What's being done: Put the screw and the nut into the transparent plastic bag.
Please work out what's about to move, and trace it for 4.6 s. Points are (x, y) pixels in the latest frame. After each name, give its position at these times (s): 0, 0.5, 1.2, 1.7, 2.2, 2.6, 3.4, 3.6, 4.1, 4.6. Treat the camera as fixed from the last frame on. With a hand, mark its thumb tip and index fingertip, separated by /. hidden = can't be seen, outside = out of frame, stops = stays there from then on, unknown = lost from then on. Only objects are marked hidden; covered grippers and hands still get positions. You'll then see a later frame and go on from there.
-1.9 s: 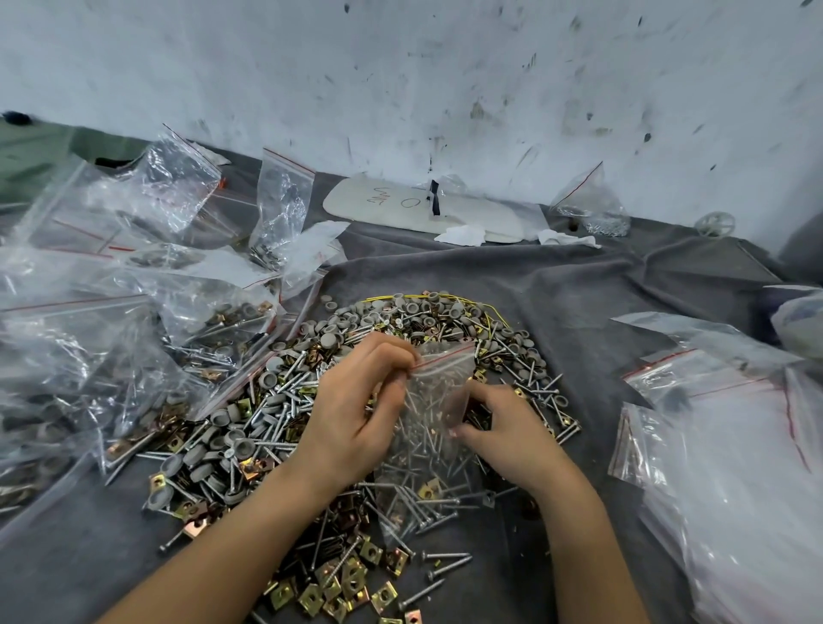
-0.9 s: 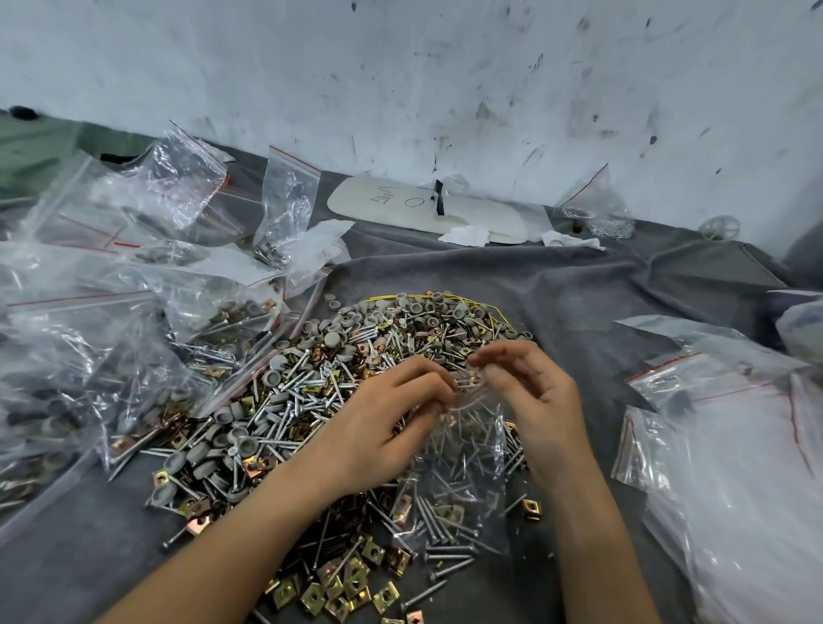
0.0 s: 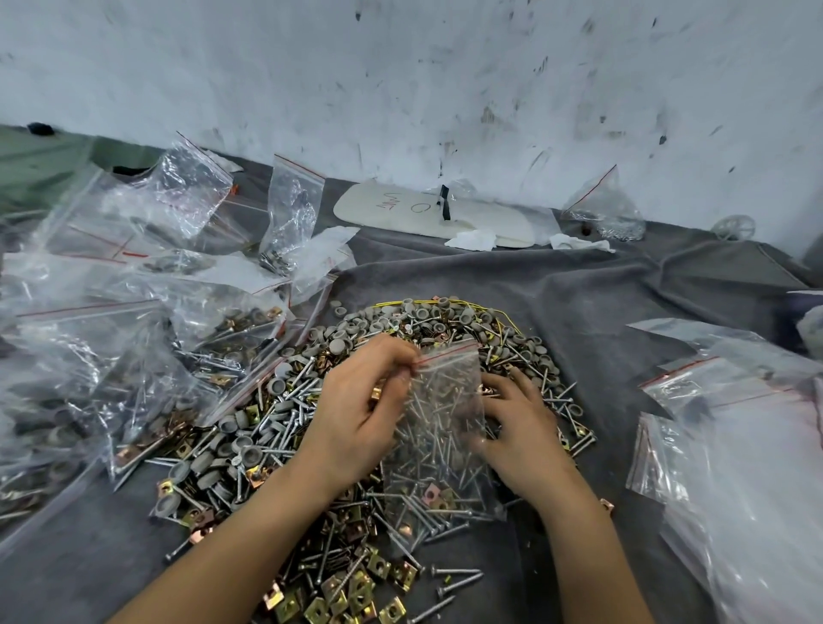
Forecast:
small clear zip bag with hardware: (441, 435) (446, 434) (457, 464) (449, 433) (410, 393) (413, 374) (415, 385) (418, 385) (418, 390) (413, 393)
left hand: (403, 361)/(419, 366) (407, 368)/(419, 376) (443, 393)/(446, 390) (415, 365)/(422, 362) (373, 332)/(378, 321) (352, 323)/(360, 317) (366, 325)/(373, 320) (370, 329)/(375, 322) (368, 332)/(377, 322) (358, 326)/(367, 319)
right hand: (452, 427)/(448, 411) (489, 385)/(489, 381) (477, 366)/(473, 351) (503, 357)/(485, 342) (420, 472)/(412, 424) (441, 430)/(437, 419) (415, 456)/(410, 428) (419, 452)/(417, 441) (430, 435)/(425, 432) (438, 422)/(411, 419)

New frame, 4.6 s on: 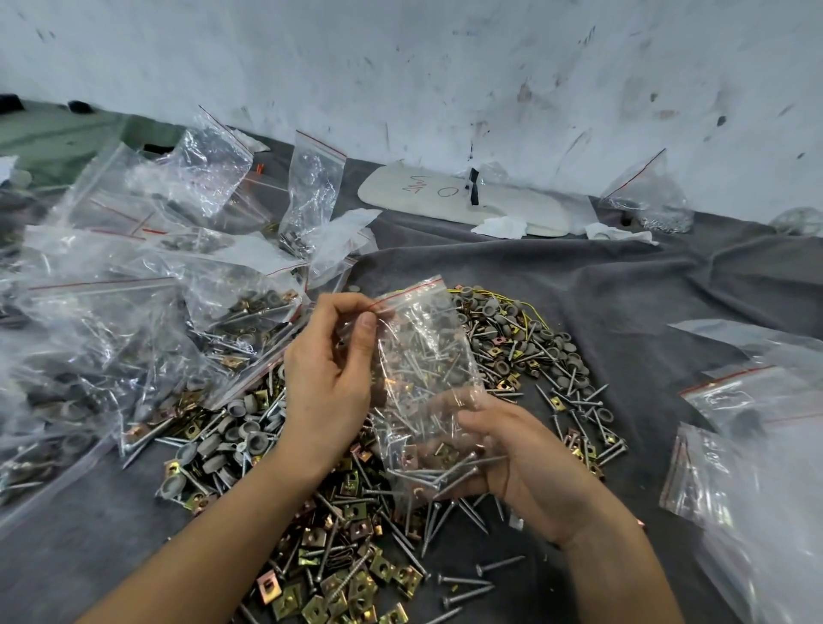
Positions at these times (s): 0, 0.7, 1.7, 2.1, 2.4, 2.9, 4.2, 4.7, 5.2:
small clear zip bag with hardware: (427, 389) (406, 363) (412, 364) (412, 365) (412, 365) (414, 360) (453, 284) (428, 307) (426, 374)
square brass clip nut: hidden hidden (507, 360) (504, 355) (504, 355) (470, 395) (480, 385) (478, 392) (502, 359)
left hand: (371, 313)/(380, 307) (357, 311)/(368, 310) (361, 316)/(372, 307) (361, 314)/(369, 307) (360, 314)/(371, 305) (358, 313)/(370, 302) (432, 353)/(397, 259) (433, 347)/(405, 269) (424, 350)/(445, 347)
right hand: (452, 421)/(423, 416) (468, 384)/(466, 360) (510, 367)/(503, 357) (508, 364)/(509, 342) (509, 367)/(506, 343) (468, 399)/(469, 397) (473, 390)/(463, 351) (476, 400)/(455, 371) (512, 373)/(513, 352)

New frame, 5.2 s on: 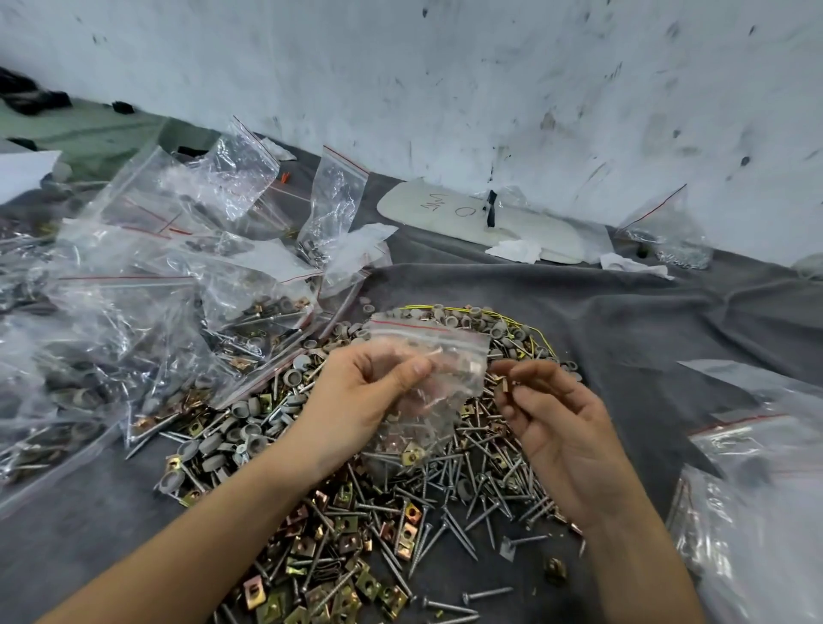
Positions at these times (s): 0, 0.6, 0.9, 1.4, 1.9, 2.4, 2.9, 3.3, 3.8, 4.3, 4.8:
small clear zip bag with hardware: (427, 392) (453, 428) (455, 412) (412, 385) (424, 397) (449, 460) (453, 470) (451, 454) (438, 501) (418, 499) (429, 477)
square brass clip nut: hidden hidden hidden hidden hidden (474, 379) (455, 398) (455, 387) hidden hidden hidden
left hand: (427, 368)/(448, 368) (474, 428)/(464, 417) (460, 395)/(479, 385) (390, 325)/(382, 268) (412, 345)/(412, 343) (462, 400)/(439, 437) (458, 398)/(443, 428) (455, 387)/(439, 418) (457, 421)/(441, 460) (448, 413)/(421, 451) (450, 376)/(434, 414)
right hand: (513, 400)/(515, 378) (477, 409)/(470, 400) (495, 380)/(479, 357) (469, 406)/(458, 385) (487, 395)/(481, 383) (483, 383)/(479, 371) (454, 407)/(451, 396) (457, 396)/(455, 382) (442, 432)/(429, 410) (567, 399)/(554, 388) (449, 446)/(436, 409)

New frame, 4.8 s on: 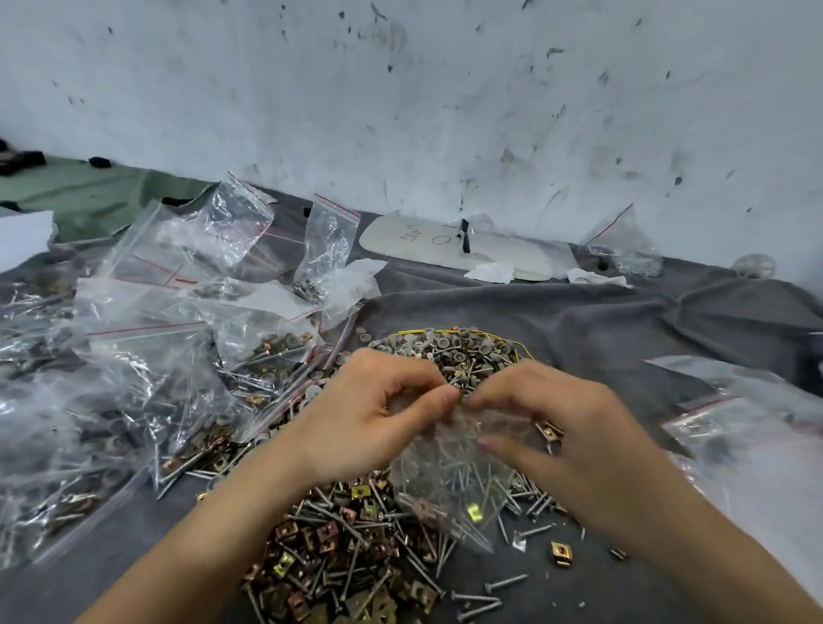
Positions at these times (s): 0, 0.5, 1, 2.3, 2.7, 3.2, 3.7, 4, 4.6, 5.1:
small clear zip bag with hardware: (453, 473) (453, 456) (402, 391) (393, 377) (392, 374) (391, 369) stops
left hand: (461, 387)/(449, 421) (513, 400)/(453, 417) (455, 357)/(417, 384) (417, 335)/(422, 346) (414, 323)/(411, 335) (393, 318)/(396, 326) (402, 314)/(403, 326) (406, 322)/(412, 333) (395, 314)/(406, 327) (404, 322)/(416, 333)
right hand: (466, 445)/(454, 415) (501, 439)/(503, 431) (554, 397)/(550, 393) (442, 310)/(431, 309) (501, 331)/(495, 333) (495, 397)/(504, 395) (508, 364)/(509, 363) (434, 285)/(444, 271) (460, 391)/(464, 394) (441, 279)/(444, 281)

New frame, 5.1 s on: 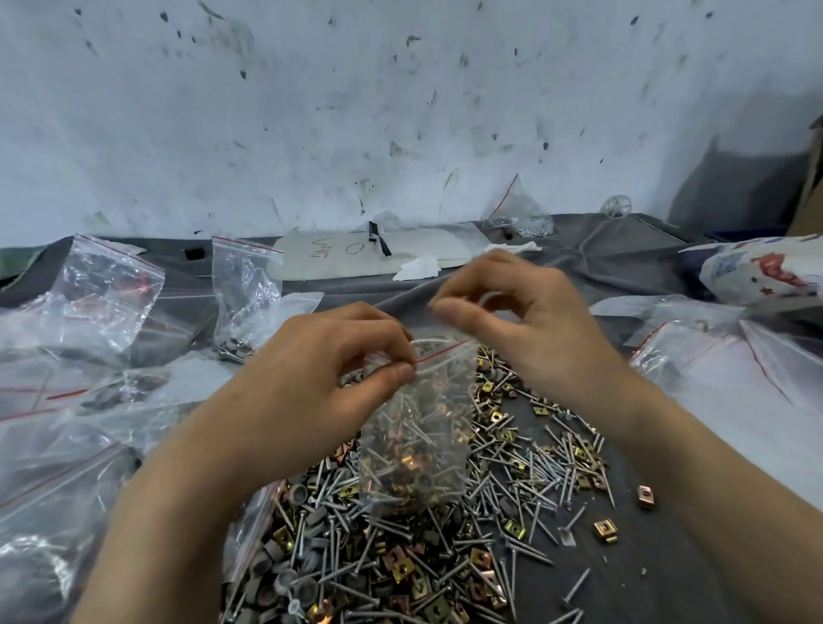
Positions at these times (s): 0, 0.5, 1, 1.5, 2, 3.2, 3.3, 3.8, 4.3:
small clear zip bag with hardware: (417, 425) (415, 427) (422, 432) (434, 438) (437, 424) (433, 426) stops
left hand: (418, 371)/(428, 376) (414, 373)/(424, 377) (436, 361)/(435, 382) (456, 386)/(450, 391) (438, 376)/(438, 383) (436, 378)/(439, 388) (429, 378)/(436, 387) (429, 377)/(436, 387) (444, 365)/(435, 385)
right hand: (432, 305)/(436, 308) (454, 413)/(464, 411) (501, 416)/(484, 414) (517, 385)/(522, 370) (492, 428)/(482, 421) (525, 268)/(527, 255) (526, 321)/(518, 310) (495, 365)/(489, 361) (445, 342)/(444, 355)

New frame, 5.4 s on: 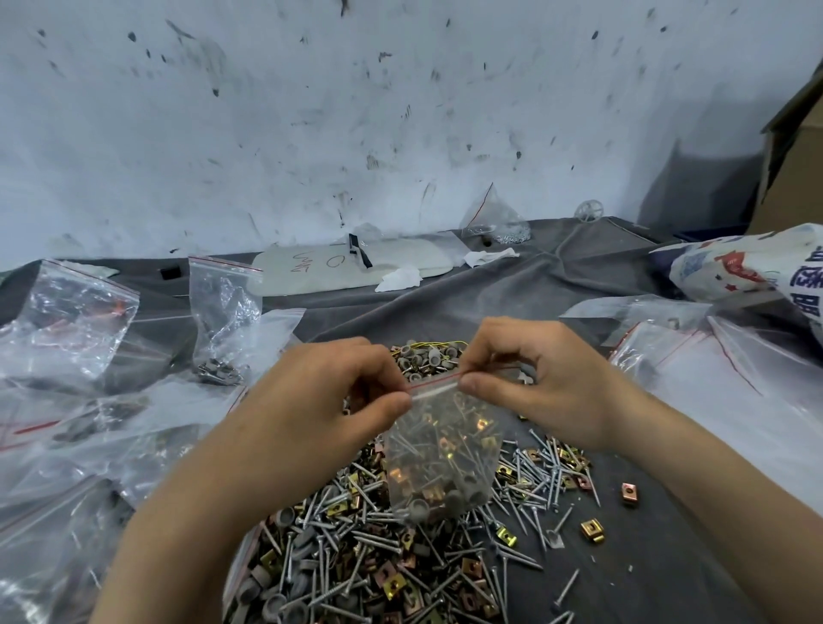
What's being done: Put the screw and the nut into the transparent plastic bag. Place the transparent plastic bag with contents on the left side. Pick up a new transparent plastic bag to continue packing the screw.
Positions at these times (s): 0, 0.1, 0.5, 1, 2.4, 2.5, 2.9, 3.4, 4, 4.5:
small clear zip bag with hardware: (440, 448) (443, 450) (458, 472) (451, 479) hidden hidden hidden hidden hidden hidden
empty clear zip bag: hidden hidden hidden hidden (681, 377) (678, 377) (678, 366) (484, 456) (464, 438) (424, 392)
left hand: (417, 403)/(417, 402) (422, 401)/(406, 419) (443, 418)/(427, 431) (461, 417)/(428, 438) unknown
right hand: (455, 383)/(459, 382) (449, 400)/(450, 394) (441, 418)/(438, 416) (445, 417)/(466, 426) (600, 392)/(598, 383) (604, 394)/(607, 382) (613, 342)/(606, 314) (469, 373)/(458, 362) (481, 413)/(470, 398) (448, 450)/(460, 438)

